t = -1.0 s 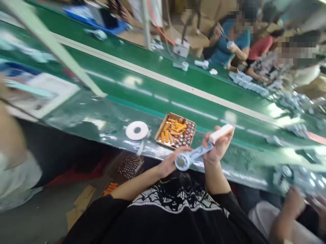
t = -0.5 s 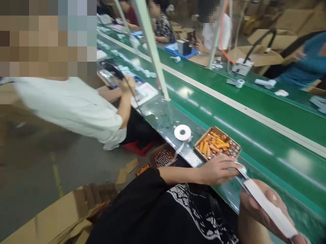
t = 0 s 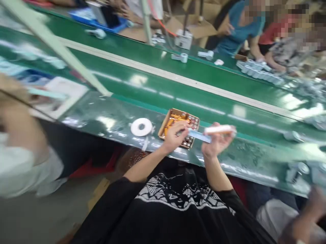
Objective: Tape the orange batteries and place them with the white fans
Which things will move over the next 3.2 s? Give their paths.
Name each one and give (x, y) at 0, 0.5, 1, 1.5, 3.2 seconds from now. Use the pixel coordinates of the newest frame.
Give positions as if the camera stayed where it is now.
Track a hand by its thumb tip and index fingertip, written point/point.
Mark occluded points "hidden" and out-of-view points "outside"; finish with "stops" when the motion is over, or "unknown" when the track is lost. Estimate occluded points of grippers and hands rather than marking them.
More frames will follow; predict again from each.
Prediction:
light blue handheld fan: (195, 134) (190, 131) (196, 134) (190, 164) (176, 176)
orange battery with white tape: (219, 130) (203, 130) (200, 133) (199, 167) (188, 179)
left hand: (189, 129)/(190, 130) (188, 126)/(189, 128) (197, 125)/(195, 128) (194, 150)/(189, 155) (180, 160)/(177, 163)
right hand: (212, 129)/(219, 121) (198, 134)/(200, 130) (197, 137)/(197, 132) (190, 169)/(193, 167) (194, 185)/(189, 184)

